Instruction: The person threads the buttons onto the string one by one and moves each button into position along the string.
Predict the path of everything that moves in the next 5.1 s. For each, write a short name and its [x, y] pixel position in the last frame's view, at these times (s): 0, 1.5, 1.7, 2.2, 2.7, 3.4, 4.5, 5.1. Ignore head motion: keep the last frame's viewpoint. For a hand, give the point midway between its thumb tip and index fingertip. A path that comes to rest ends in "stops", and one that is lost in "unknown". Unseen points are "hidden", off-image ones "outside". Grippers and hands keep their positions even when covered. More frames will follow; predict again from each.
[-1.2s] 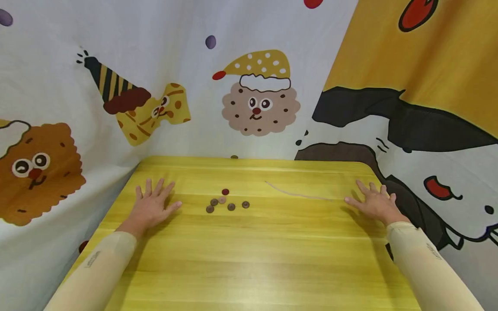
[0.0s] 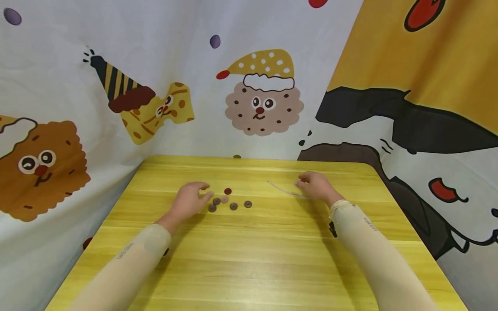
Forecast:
thin pale string: [300, 195] [313, 199] stops
brown button: [248, 204] [248, 204] [248, 204] [250, 204] [250, 204] [251, 203] [254, 193] [259, 191]
left hand: [212, 191] [249, 205] [250, 205] [253, 207] [252, 206] [254, 207] [255, 192] [259, 191]
right hand: [300, 180] [272, 187] [273, 189] [279, 196] [280, 196] [281, 196] [280, 196] [273, 196]

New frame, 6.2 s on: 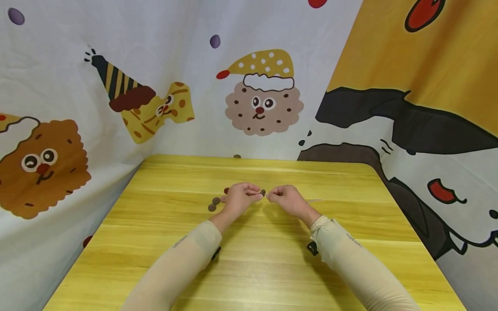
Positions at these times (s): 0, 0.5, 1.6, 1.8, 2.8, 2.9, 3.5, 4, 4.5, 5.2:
thin pale string: [310, 200] [311, 200] [309, 200] [309, 200] [266, 198] [268, 198] [293, 200] [292, 201] [305, 201] [307, 201]
brown button: [263, 193] [265, 193] [264, 201] [265, 200] [270, 200] [275, 201] [315, 202] stops
left hand: [263, 194] [265, 196] [265, 196] [264, 194] [264, 194] [264, 194] [263, 195] [264, 195] [265, 195] [247, 187]
right hand: [269, 197] [269, 198] [266, 201] [266, 200] [269, 202] [274, 203] [314, 203] [302, 193] [266, 202] [272, 201]

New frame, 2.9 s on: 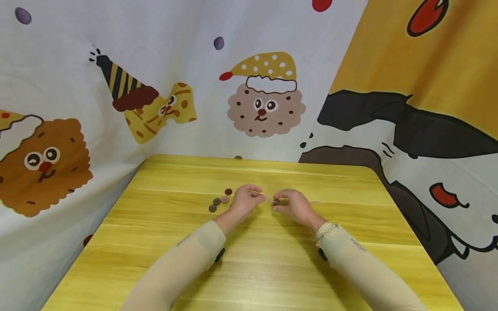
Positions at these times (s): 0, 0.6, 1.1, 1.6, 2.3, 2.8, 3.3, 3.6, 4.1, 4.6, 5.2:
thin pale string: [269, 200] [294, 202] [293, 203] [306, 203] stops
brown button: [276, 202] [316, 204] stops
brown button: [232, 207] [232, 207] [232, 207] [232, 207] [232, 207] [235, 206] [248, 192] [262, 193] [266, 194] stops
left hand: [265, 195] [264, 196] [265, 196] [266, 196] [248, 189] [238, 206] [249, 195] [261, 195] [266, 197] [267, 197] [270, 198]
right hand: [276, 205] [315, 205] [303, 195] [267, 203] [273, 203] [273, 204] [272, 203] [273, 200] stops

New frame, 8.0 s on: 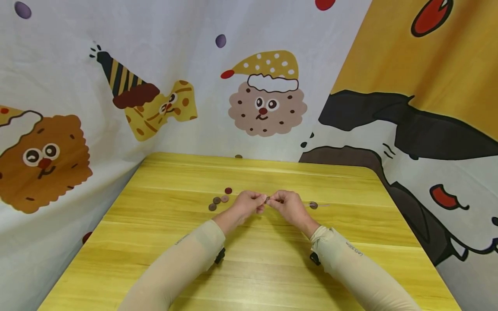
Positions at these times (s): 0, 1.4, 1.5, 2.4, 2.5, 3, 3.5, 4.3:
thin pale string: [307, 203] [308, 203] [307, 203] [275, 195] [275, 195] [276, 195] [322, 205] [322, 205]

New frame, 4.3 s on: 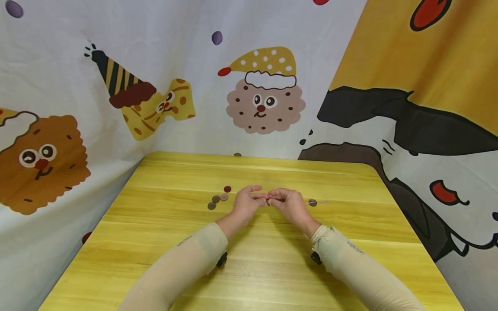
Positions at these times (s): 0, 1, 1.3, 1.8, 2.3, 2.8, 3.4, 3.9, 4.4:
thin pale string: [321, 202] [276, 193] [318, 203] [317, 203] [317, 203] [316, 204] [316, 203] [284, 199] [276, 198]
brown button: [268, 201] [268, 195] [268, 195] [268, 196] [269, 195] [269, 196] [269, 199] [302, 204] hidden
right hand: [269, 199] [272, 192] [272, 191] [271, 191] [272, 191] [272, 191] [268, 202] [302, 206] [285, 195]

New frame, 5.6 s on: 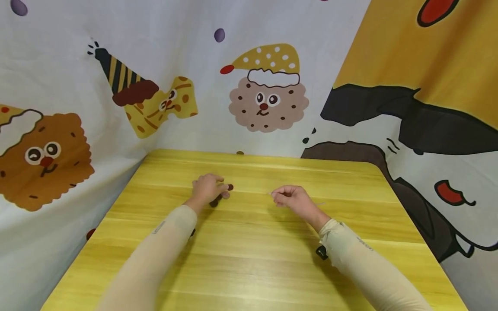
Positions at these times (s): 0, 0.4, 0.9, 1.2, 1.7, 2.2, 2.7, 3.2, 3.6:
thin pale string: [272, 194] [268, 195] [317, 204] stops
dark red button: [230, 187] [231, 187] [230, 186] [235, 182] [260, 188] [262, 188] stops
left hand: [228, 183] [232, 187] [232, 187] [236, 182] [258, 187] [259, 188] [261, 188] stops

